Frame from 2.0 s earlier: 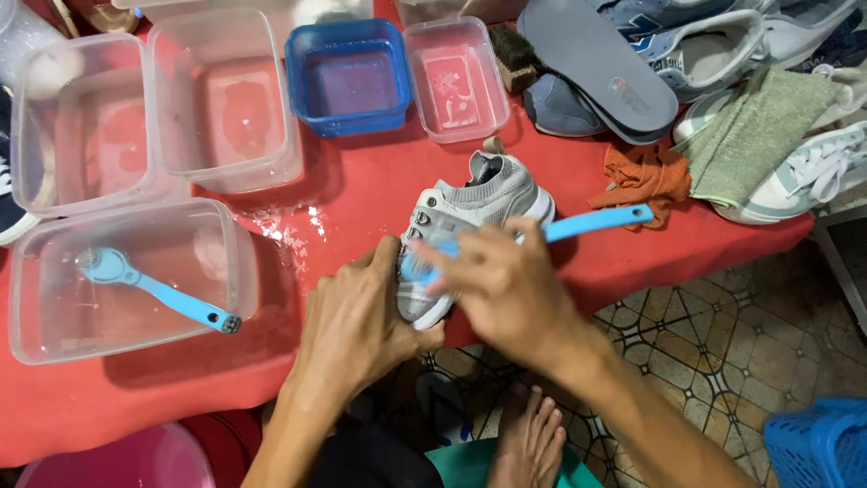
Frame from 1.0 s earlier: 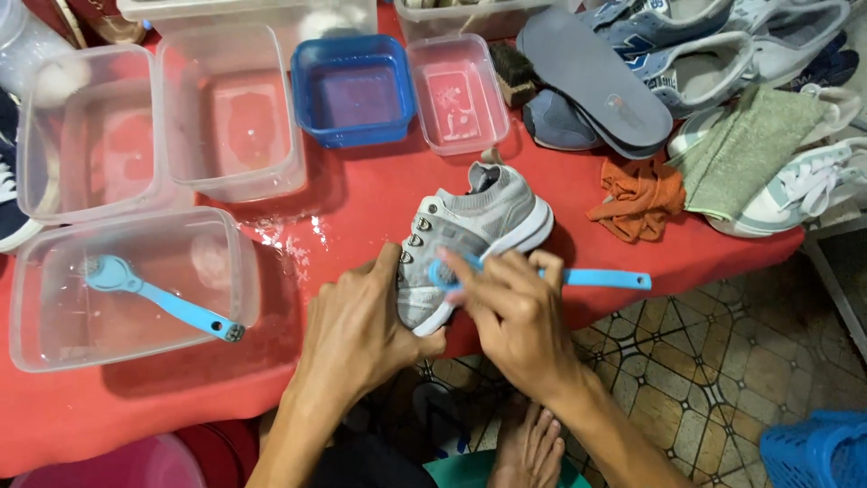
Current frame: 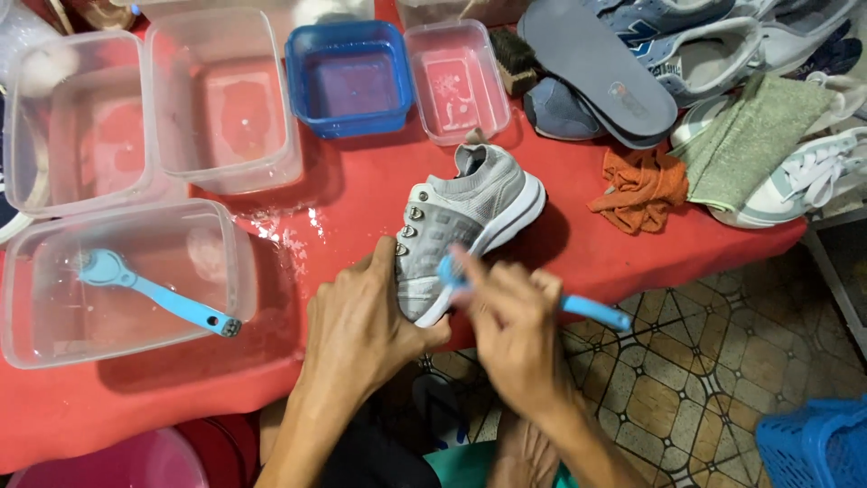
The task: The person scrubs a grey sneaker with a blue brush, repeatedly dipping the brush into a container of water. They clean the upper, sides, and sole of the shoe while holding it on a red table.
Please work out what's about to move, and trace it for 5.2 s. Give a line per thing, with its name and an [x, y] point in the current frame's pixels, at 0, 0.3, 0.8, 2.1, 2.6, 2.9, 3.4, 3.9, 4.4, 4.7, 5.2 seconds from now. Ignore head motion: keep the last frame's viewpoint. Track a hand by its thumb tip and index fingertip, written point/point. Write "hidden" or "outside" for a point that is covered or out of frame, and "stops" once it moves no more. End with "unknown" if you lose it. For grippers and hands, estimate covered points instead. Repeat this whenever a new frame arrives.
grey knit sneaker: [465, 224] [467, 225] [466, 227] [469, 232] [474, 234] [475, 231] [477, 235] [480, 242] [482, 242] [483, 248] [476, 238]
blue long-handled brush: [535, 294] [541, 283] [559, 271] [591, 234] [550, 262] [548, 250] [579, 233] [567, 241] [549, 250] [540, 257] [563, 244]
left hand: [447, 329]/[393, 266] [444, 330]/[392, 265] [445, 325]/[394, 254] [446, 335]/[401, 271] [447, 335]/[401, 274] [445, 339]/[403, 277] [449, 340]/[404, 281] [452, 350]/[407, 281] [454, 348]/[408, 282] [445, 354]/[410, 285] [448, 346]/[404, 271]
right hand: [461, 294]/[461, 244] [466, 277]/[463, 230] [479, 268]/[471, 227] [493, 248]/[479, 213] [450, 287]/[430, 243] [450, 283]/[428, 243] [468, 271]/[451, 232] [457, 277]/[444, 245] [452, 297]/[435, 285] [443, 315]/[429, 299] [459, 288]/[450, 252]

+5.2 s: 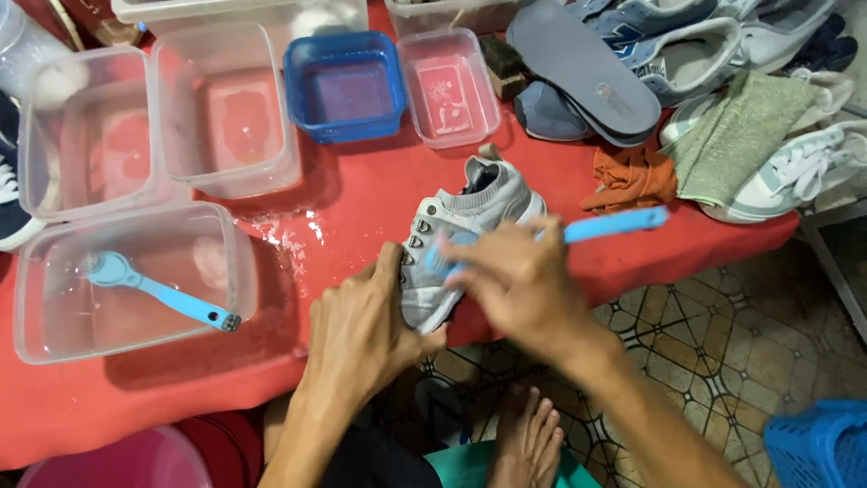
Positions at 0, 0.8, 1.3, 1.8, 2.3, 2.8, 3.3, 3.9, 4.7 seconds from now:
grey knit sneaker: [466, 233] [467, 233] [459, 227] [461, 228] [451, 220] [450, 220] [457, 222] [462, 228] [471, 236]
blue long-handled brush: [547, 236] [536, 271] [550, 257] [549, 263] [548, 252] [592, 202] [542, 246] [531, 268] [563, 238]
left hand: [440, 338]/[397, 265] [441, 333]/[397, 266] [444, 324]/[389, 263] [442, 319]/[391, 260] [427, 312]/[385, 241] [423, 313]/[390, 239] [437, 321]/[390, 240] [438, 328]/[392, 266] [455, 342]/[404, 270]
right hand: [448, 280]/[439, 245] [471, 279]/[457, 243] [480, 255]/[473, 215] [477, 268]/[457, 244] [457, 271]/[437, 242] [488, 236]/[471, 213] [462, 281]/[440, 245] [459, 280]/[439, 255] [467, 271]/[452, 234]

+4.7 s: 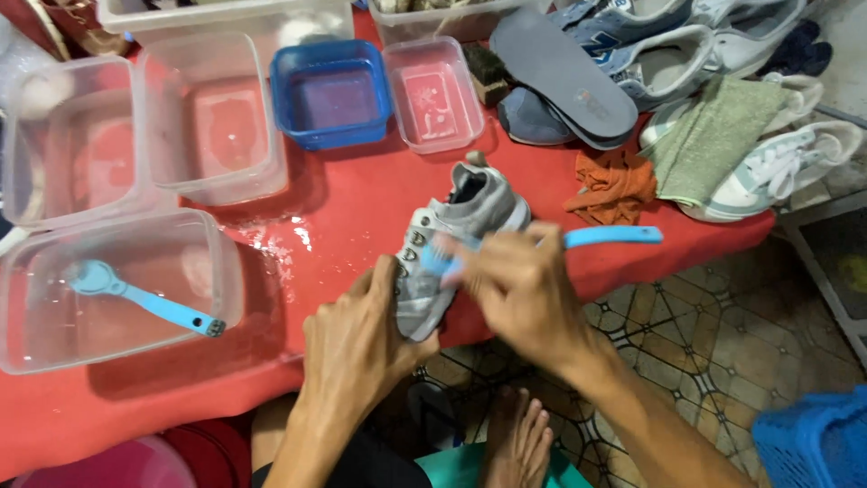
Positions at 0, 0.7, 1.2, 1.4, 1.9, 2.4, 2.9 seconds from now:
blue long-handled brush: [542, 241] [551, 217] [514, 263] [535, 245] [566, 233] [526, 256] [553, 237]
left hand: [441, 347]/[389, 276] [435, 343]/[384, 263] [431, 349]/[391, 279] [432, 346]/[392, 270] [436, 332]/[383, 280] [426, 326]/[379, 265] [430, 323]/[377, 262]
right hand: [450, 276]/[434, 240] [445, 260]/[432, 221] [433, 298]/[406, 284] [439, 283]/[418, 258] [462, 267]/[448, 229] [437, 285]/[426, 241] [460, 259]/[443, 233]

